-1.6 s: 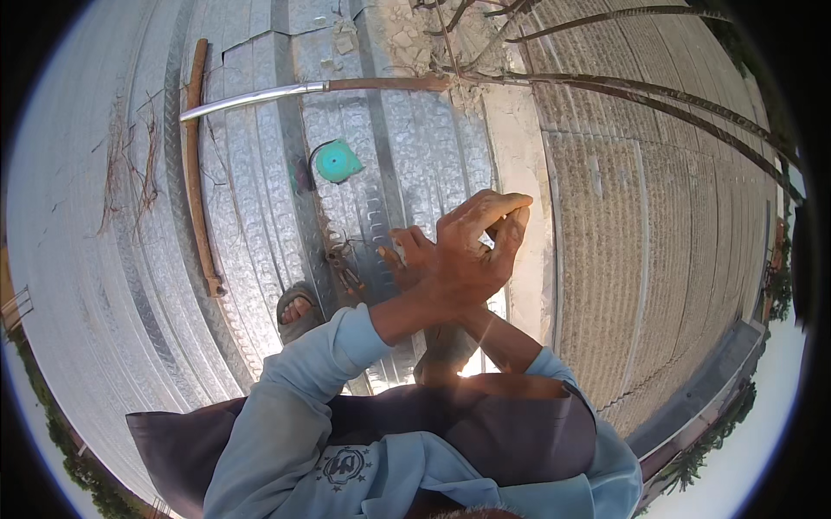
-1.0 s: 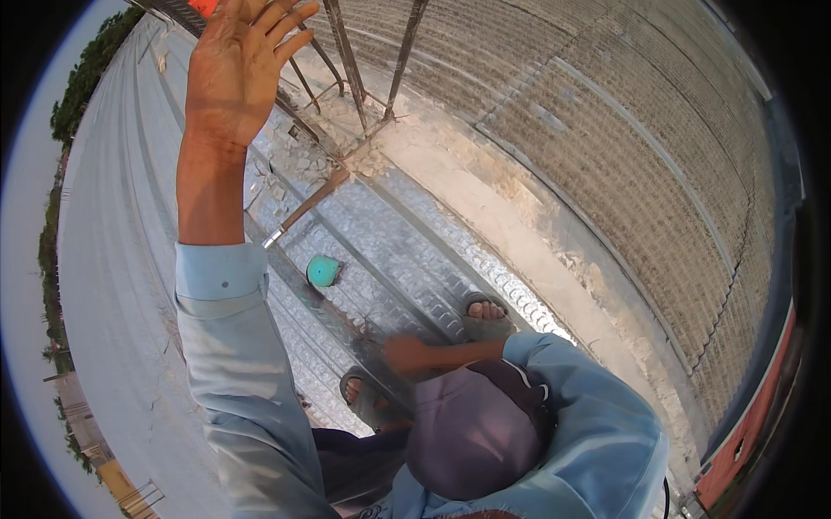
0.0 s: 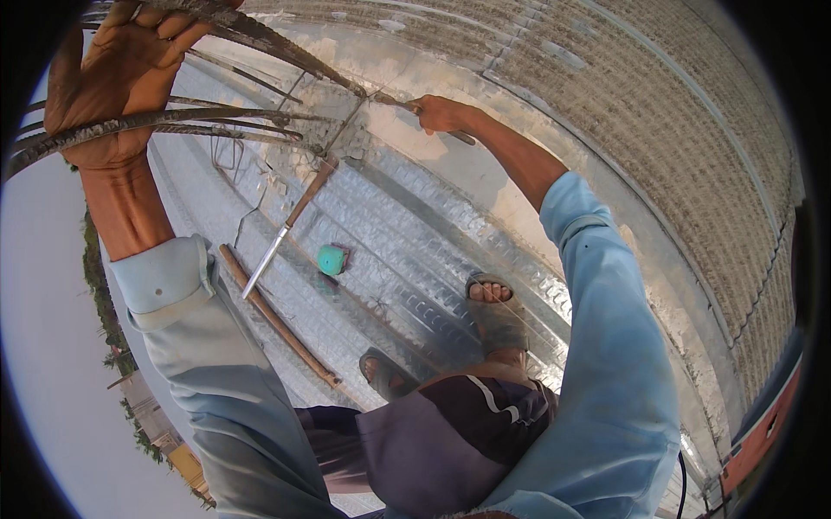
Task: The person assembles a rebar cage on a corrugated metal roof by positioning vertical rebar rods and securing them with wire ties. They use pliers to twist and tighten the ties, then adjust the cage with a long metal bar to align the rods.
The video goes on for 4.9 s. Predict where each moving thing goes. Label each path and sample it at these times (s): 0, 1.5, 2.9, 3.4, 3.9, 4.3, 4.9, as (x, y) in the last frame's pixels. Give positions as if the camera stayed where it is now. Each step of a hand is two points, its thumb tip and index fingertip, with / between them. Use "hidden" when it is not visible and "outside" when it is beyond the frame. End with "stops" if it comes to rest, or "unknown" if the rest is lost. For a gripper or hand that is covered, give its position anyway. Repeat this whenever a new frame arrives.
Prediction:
rusty pliers: (418, 112) (395, 143) (422, 107) (408, 132) (424, 104) (418, 107) (424, 83)
right hand: (425, 126)/(417, 122) (379, 151)/(386, 153) (426, 113)/(427, 115) (410, 150)/(416, 153) (440, 116)/(434, 92) (429, 113)/(436, 122) (442, 87)/(433, 68)

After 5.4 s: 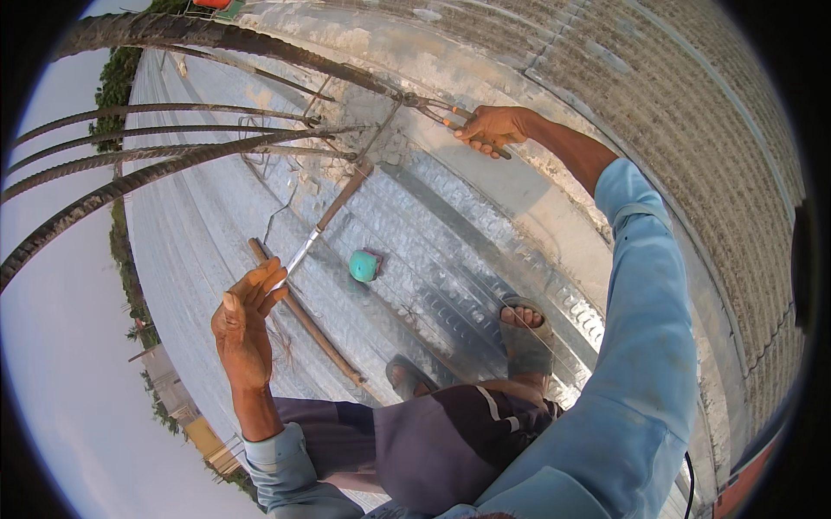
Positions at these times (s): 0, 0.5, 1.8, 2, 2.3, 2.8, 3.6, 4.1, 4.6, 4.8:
rusty pliers: (457, 122) (457, 95) (416, 320) stops
rebar bending bar with chrome handle: (318, 231) (318, 231) (318, 231) (318, 231) (323, 234) (302, 286) (437, 280) (456, 262) (476, 249) (479, 234)
left hand: (226, 298)/(266, 268) (269, 326)/(288, 304) (318, 332)/(325, 324) (325, 334)/(333, 327) (323, 340)/(331, 333) (301, 349)/(283, 346) (419, 338)/(419, 311) (508, 279)/(515, 293) (534, 250)/(540, 274) (539, 244)/(548, 257)
right hand: (455, 138)/(470, 144) (475, 109)/(474, 86) (365, 267)/(377, 274) (333, 230)/(346, 233) (324, 219)/(329, 222) (306, 261)/(309, 261) (428, 235)/(439, 238) (432, 208)/(442, 212) (440, 190)/(453, 193) (447, 191)/(456, 192)

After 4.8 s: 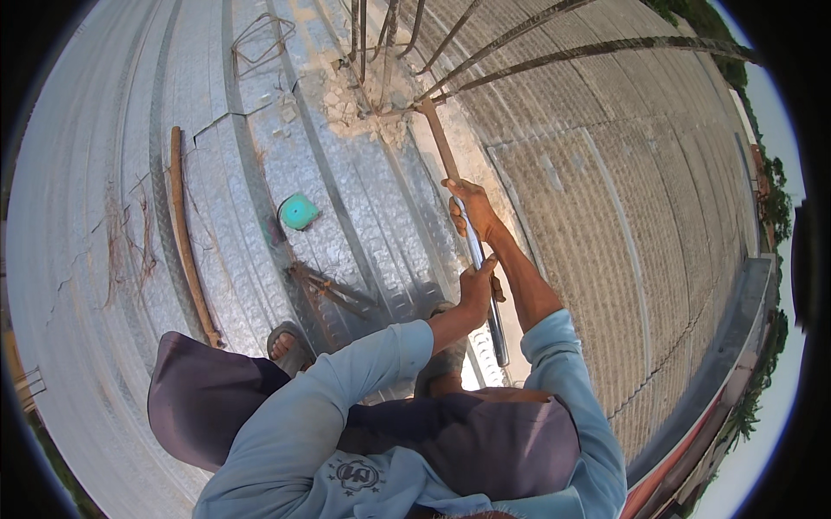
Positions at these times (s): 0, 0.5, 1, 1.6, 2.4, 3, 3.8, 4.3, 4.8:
rebar bending bar with chrome handle: (467, 223) (471, 219) (472, 213) (482, 215) (503, 201) (521, 191) (559, 188) (501, 204) (455, 217)
left hand: (493, 255)/(493, 269) (501, 256)/(500, 272) (494, 253)/(501, 270) (551, 10)/(533, 18) outside outside outside outside outside
right hand: (449, 182)/(444, 189) (455, 184)/(449, 188) (508, 342)/(501, 335) (514, 331)/(506, 347) (559, 335)/(551, 341) (583, 361)/(583, 328) (618, 340)/(618, 323) (555, 330)/(546, 314) (475, 323)/(486, 324)

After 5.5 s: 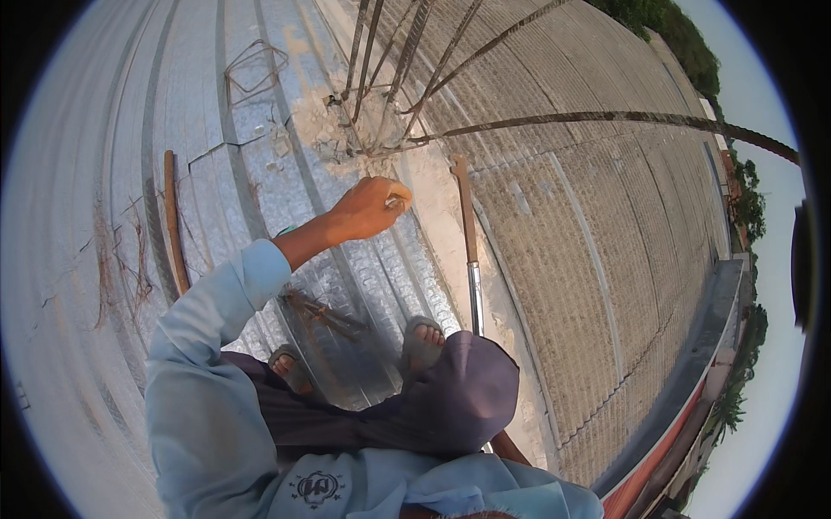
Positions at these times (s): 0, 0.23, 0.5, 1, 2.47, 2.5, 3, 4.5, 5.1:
rebar bending bar with chrome handle: (474, 275) (474, 287) (476, 277) (476, 207) (470, 195) (470, 194) (477, 186) (495, 196) (490, 235)
left hand: (406, 207)/(405, 201) (363, 220)/(363, 214) (390, 183)/(384, 179) (564, 10)/outside outside outside outside outside (457, 178)/(460, 171)
right hand: (486, 376)/(482, 381) (486, 383)/(479, 388) (473, 382)/(476, 384) (494, 308)/(500, 306) (504, 288)/(511, 284) (505, 286)/(512, 283) (520, 269)/(514, 277) (530, 279)/(545, 285) (488, 344)/(491, 350)

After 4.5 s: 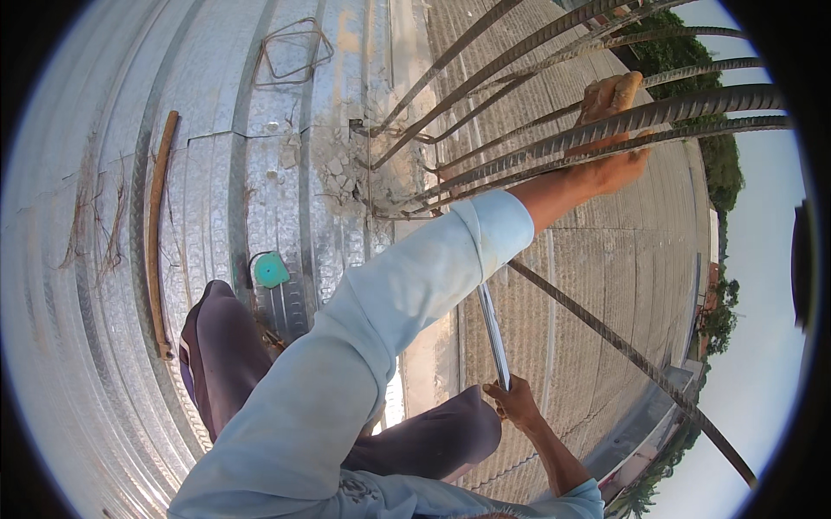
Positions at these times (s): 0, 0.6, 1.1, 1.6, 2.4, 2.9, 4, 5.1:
rebar bending bar with chrome handle: (484, 296) (468, 313) (440, 335) (440, 280) (446, 238) (452, 237) (466, 250) (463, 253)
left hand: (647, 141)/(634, 81) (455, 276)/(461, 268) (443, 320)/(442, 327) (449, 273)/(442, 264) (454, 252)/(457, 258) (458, 241)/(466, 251) outside/(621, 2) (493, 15)/(469, 4)
right hand: (487, 385)/(497, 394) (431, 411)/(432, 416) (425, 439)/(424, 440) (426, 382)/(431, 382) (460, 347)/(466, 347) (489, 346)/(487, 336) (519, 351)/(513, 341) (526, 342)/(527, 330)

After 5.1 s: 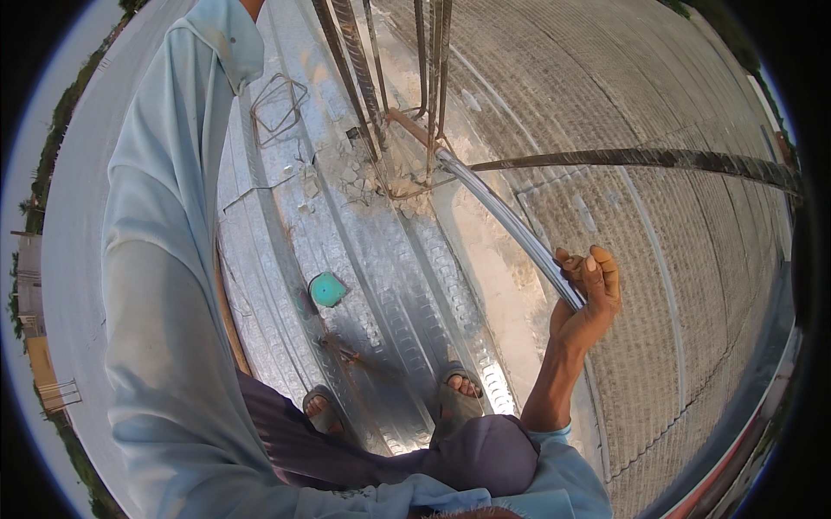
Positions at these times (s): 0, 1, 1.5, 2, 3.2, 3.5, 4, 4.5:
rebar bending bar with chrome handle: (478, 188) (493, 257) (443, 312) (356, 252) (353, 264) stops
rusty brown bending bar: (229, 318) (229, 318) (229, 318) (229, 318) (232, 309) (213, 314) (312, 327) (383, 364)
left hand: outside (191, 123)/(199, 121) (218, 333)/(222, 332) (221, 335)/(222, 331) (247, 328)/(245, 327) (241, 323)/(243, 338) (254, 374)/(248, 370) (327, 318)/(333, 304)
right hand: (592, 262)/(591, 248) (500, 382)/(507, 382) (509, 421)/(520, 416) (401, 339)/(411, 336) (384, 356)/(396, 351) (393, 360)/(402, 355) (421, 293)/(397, 331) (494, 448)/(492, 419)

